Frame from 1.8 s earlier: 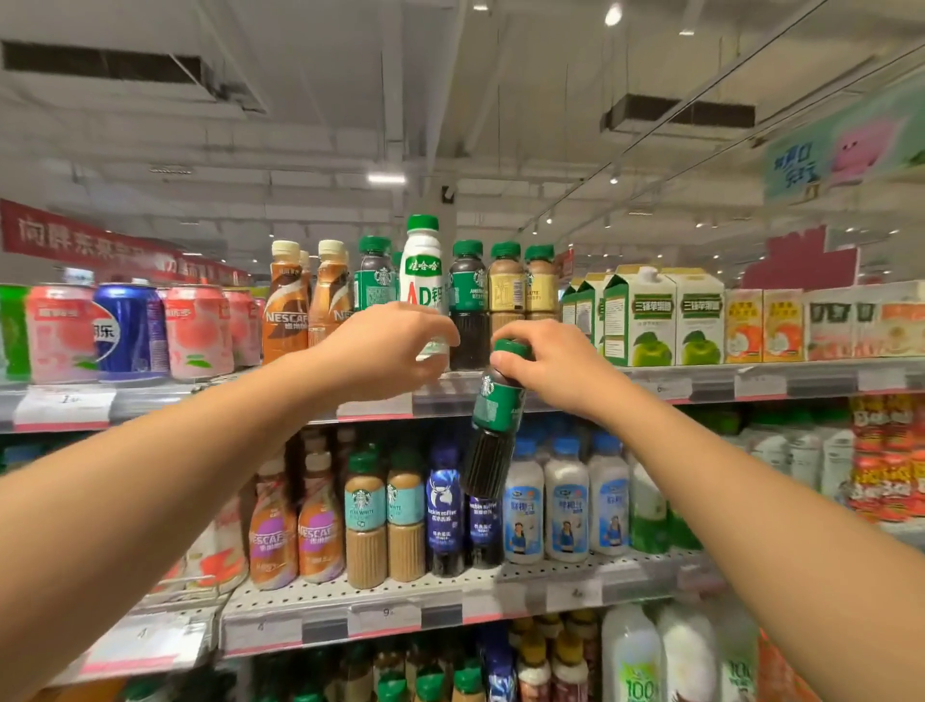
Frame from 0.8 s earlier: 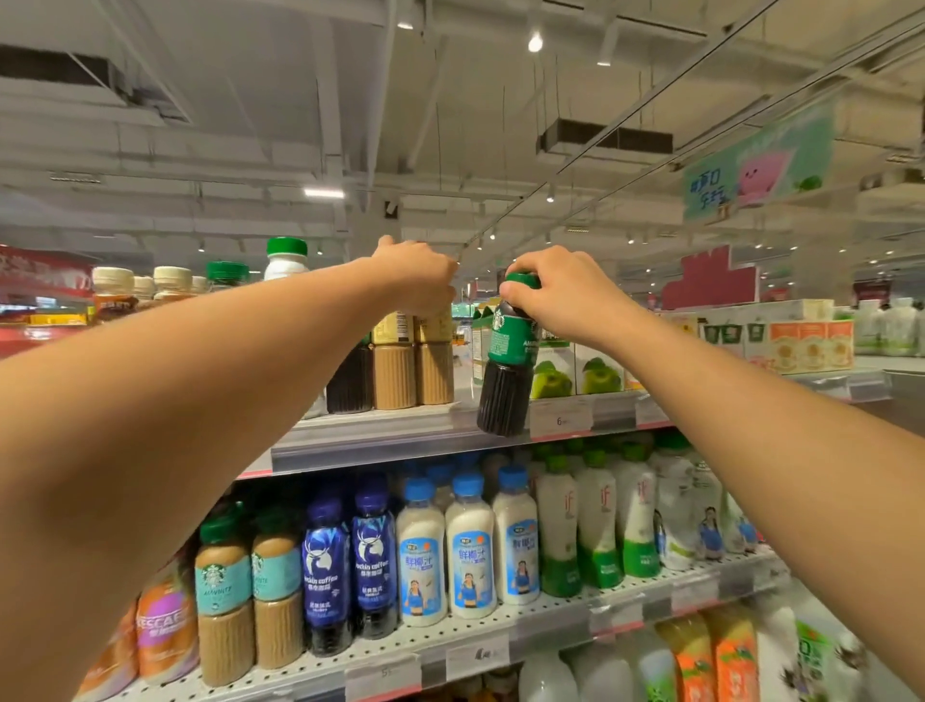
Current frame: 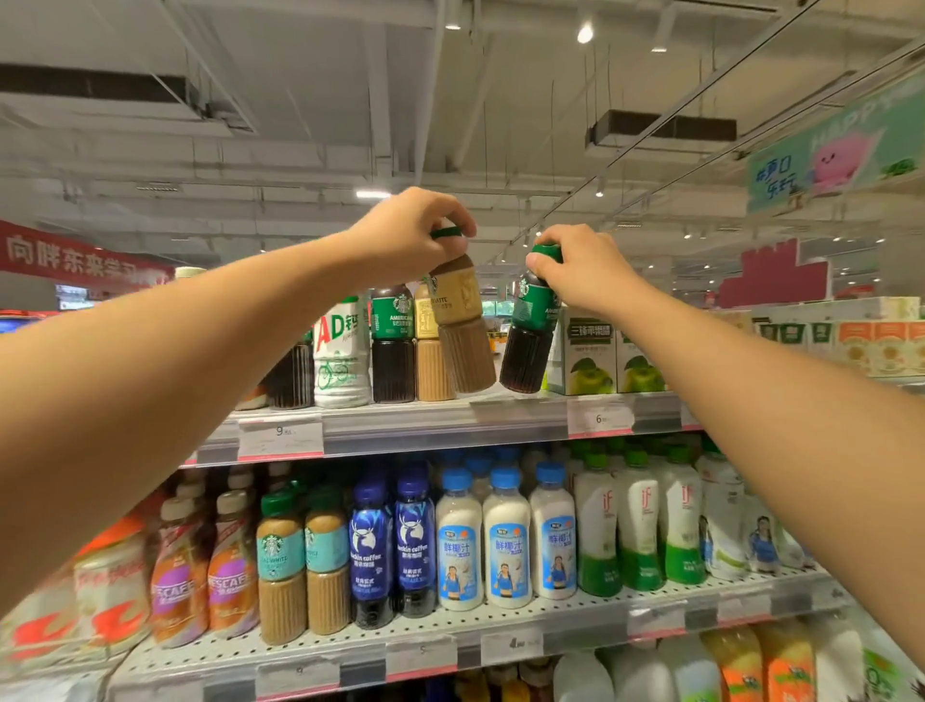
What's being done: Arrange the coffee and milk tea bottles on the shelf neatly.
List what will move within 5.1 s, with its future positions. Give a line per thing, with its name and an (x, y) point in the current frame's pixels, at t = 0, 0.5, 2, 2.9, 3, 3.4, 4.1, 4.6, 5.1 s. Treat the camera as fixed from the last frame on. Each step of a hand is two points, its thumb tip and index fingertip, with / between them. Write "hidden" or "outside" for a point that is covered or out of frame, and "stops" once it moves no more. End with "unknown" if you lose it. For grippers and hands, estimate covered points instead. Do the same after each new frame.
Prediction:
dark Starbucks Americano bottle: (533, 320) (477, 332) stops
tan Starbucks latte bottle: (460, 310) (325, 408) outside outside outside outside outside outside outside
left hand: (462, 239)/(473, 231) (353, 317)/(363, 304) (237, 656)/(241, 601) outside outside outside outside outside outside
right hand: (530, 254)/(534, 249) (459, 274)/(468, 265) outside/(229, 683) outside outside outside outside outside outside

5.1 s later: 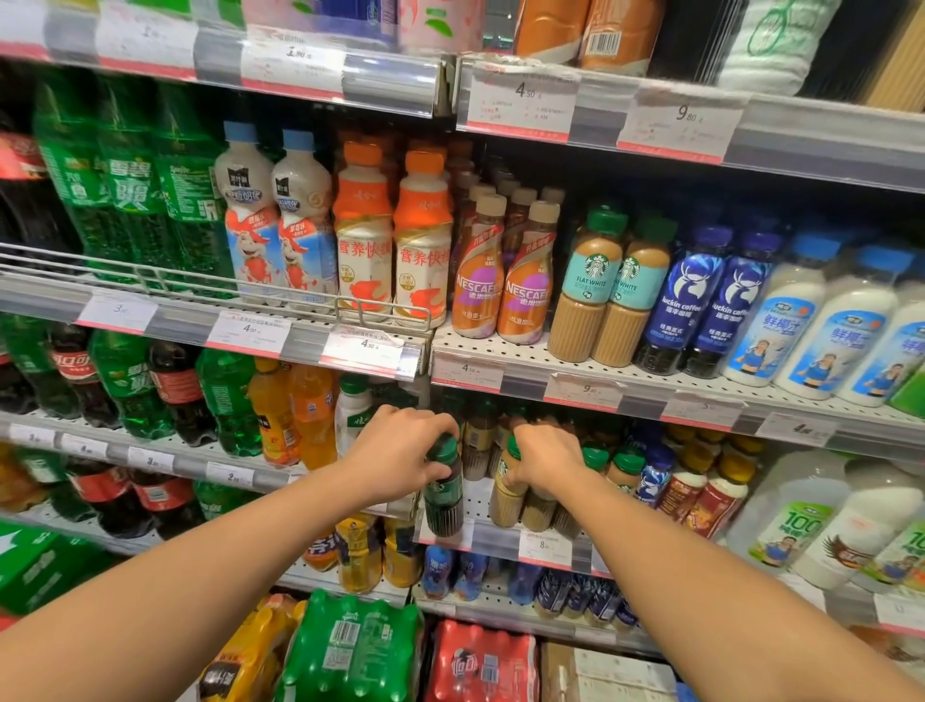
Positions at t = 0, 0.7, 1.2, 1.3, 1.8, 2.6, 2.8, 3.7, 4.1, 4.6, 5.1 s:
tan Starbucks latte bottle: outside outside outside outside outside outside outside outside outside (821, 36) (821, 75)
dark Starbucks Americano bottle: (444, 488) (492, 491) (637, 493) (673, 485) (912, 383) outside outside outside outside outside outside
left hand: (454, 462)/(458, 423) (516, 459)/(499, 419) (677, 441)/(622, 406) (726, 431)/(665, 393) outside outside outside outside outside outside outside
right hand: (505, 477)/(515, 430) (534, 452)/(530, 439) (613, 485)/(627, 433) (648, 477)/(662, 421) (899, 354)/(905, 314) outside outside outside outside outside outside

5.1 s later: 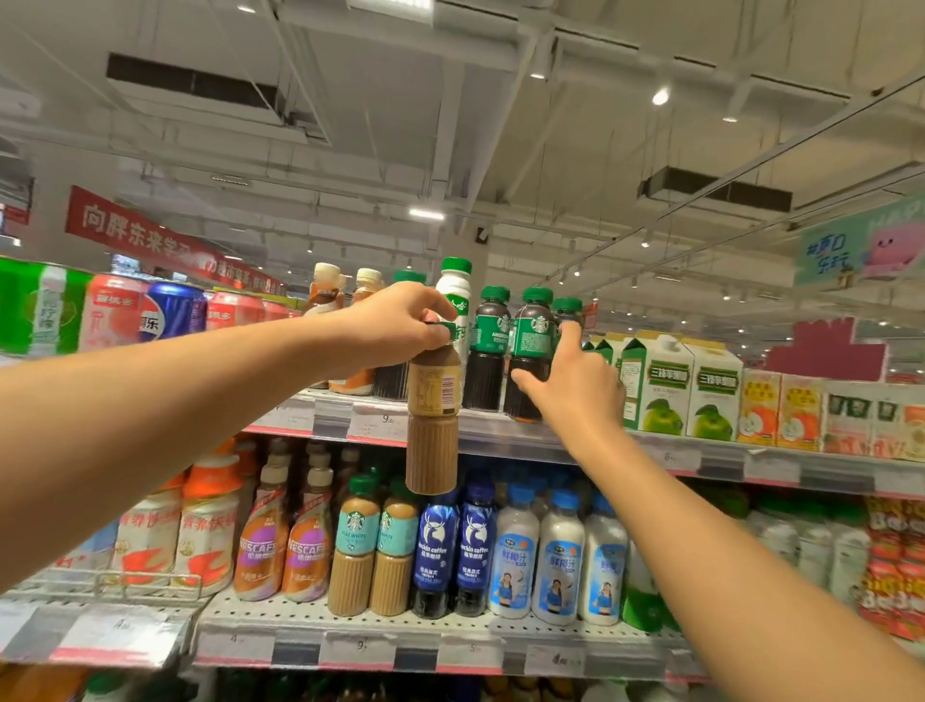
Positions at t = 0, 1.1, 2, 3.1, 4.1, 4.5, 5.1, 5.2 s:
tan Starbucks latte bottle: (434, 410) (426, 443) (323, 544) outside outside outside outside outside
left hand: (450, 329)/(460, 311) (441, 364)/(454, 343) (344, 467)/(358, 424) outside/(223, 695) outside outside outside outside
right hand: (515, 367)/(566, 334) (520, 400)/(549, 403) (306, 536)/(341, 512) outside outside outside outside outside

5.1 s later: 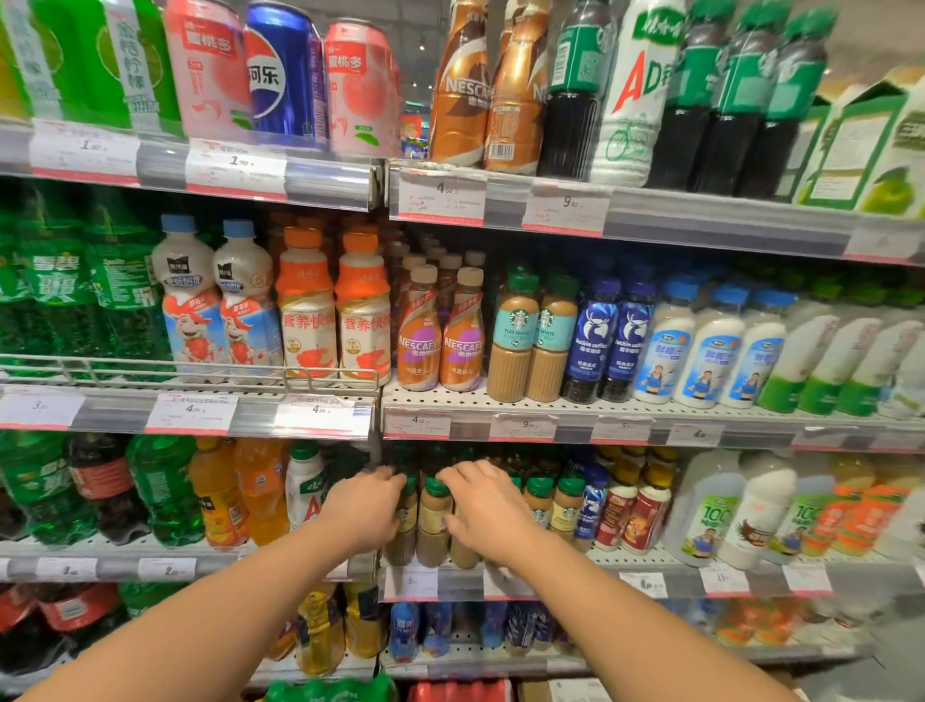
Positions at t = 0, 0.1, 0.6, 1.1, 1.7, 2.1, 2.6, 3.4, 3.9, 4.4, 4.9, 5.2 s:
white AD calcium milk bottle: (637, 87) (637, 87) (637, 87) (637, 87) (637, 87) (637, 87) (641, 77) (738, 85) (587, 324) (455, 455) (435, 493) (435, 499)
left hand: (393, 514)/(405, 473) (401, 509)/(406, 485) (487, 542)/(475, 520) (540, 309)/(547, 243) (512, 258)/(516, 166) (507, 264)/(508, 178) (502, 271)/(507, 182) (521, 264)/(521, 167) (429, 396)/(421, 393) (347, 506)/(346, 469) (350, 489)/(361, 454) unknown
right hand: (448, 512)/(441, 471) (456, 517)/(446, 481) (540, 581)/(527, 543) (609, 422)/(589, 392) (649, 114)/(643, 108) (661, 15)/outside (628, 10)/outside (751, 42)/outside (583, 285)/(612, 214) (447, 440)/(477, 389) (431, 491)/(464, 445) (434, 497)/(468, 456)

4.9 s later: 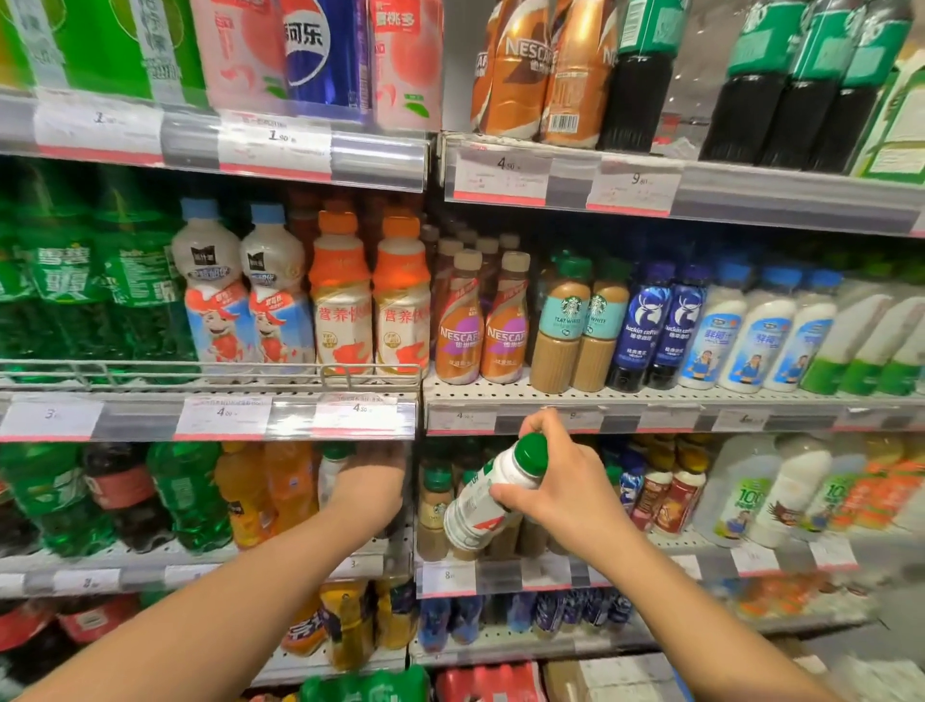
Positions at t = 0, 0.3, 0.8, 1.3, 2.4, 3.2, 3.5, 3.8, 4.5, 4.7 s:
white AD calcium milk bottle: (494, 494) (495, 501) (482, 513) (445, 532) (369, 497) (413, 502) (437, 504) (468, 507) hidden hidden
dark Starbucks Americano bottle: hidden hidden hidden (366, 516) (303, 549) (432, 548) (524, 513) (601, 438) (766, 192) (812, 46)
right hand: (492, 493)/(524, 443) (495, 498)/(530, 455) (482, 510)/(521, 470) (447, 529)/(477, 486) (370, 486)/(391, 477) (438, 563)/(442, 490) (505, 527)/(523, 472) (594, 448)/(606, 404) (783, 178)/(805, 152) outside

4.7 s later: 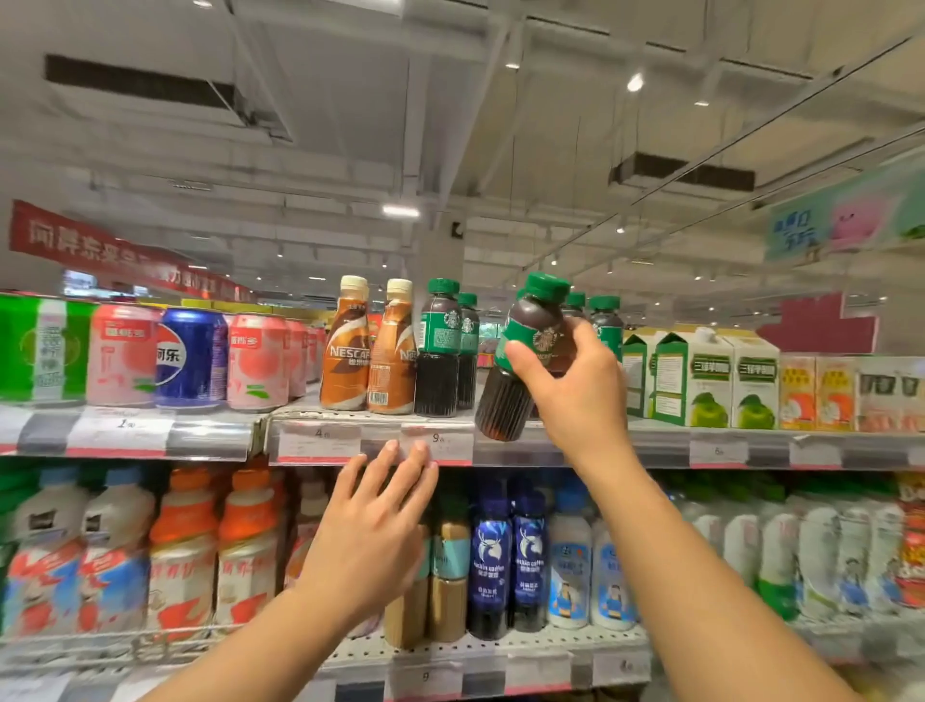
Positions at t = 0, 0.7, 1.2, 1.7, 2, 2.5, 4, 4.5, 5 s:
dark Starbucks Americano bottle: (606, 327) (606, 327) (606, 327) (606, 327) (606, 327) (606, 327) (600, 360) (603, 359) (633, 365)
dark Starbucks Americano bottle: (520, 358) (494, 351) stops
dark Starbucks Americano bottle: (438, 347) (438, 347) (439, 350) (433, 348) (434, 354) (442, 355) (445, 351) (449, 349) (479, 354)
left hand: (405, 545)/(420, 475) (402, 560)/(419, 482) (435, 342)/(447, 316) (459, 279)/(458, 258) (467, 292)/(462, 287) (471, 291)/(471, 286) (469, 301)/(459, 285) (472, 297)/(465, 264) (491, 446)/(489, 393)
right hand: (510, 344)/(538, 337) (476, 351)/(527, 319) (481, 383)/(517, 384) (547, 289)/(550, 289) (520, 301)/(532, 286) (524, 297)/(530, 291) (588, 368)/(584, 362) (583, 371)/(604, 350) (575, 461)/(573, 434)

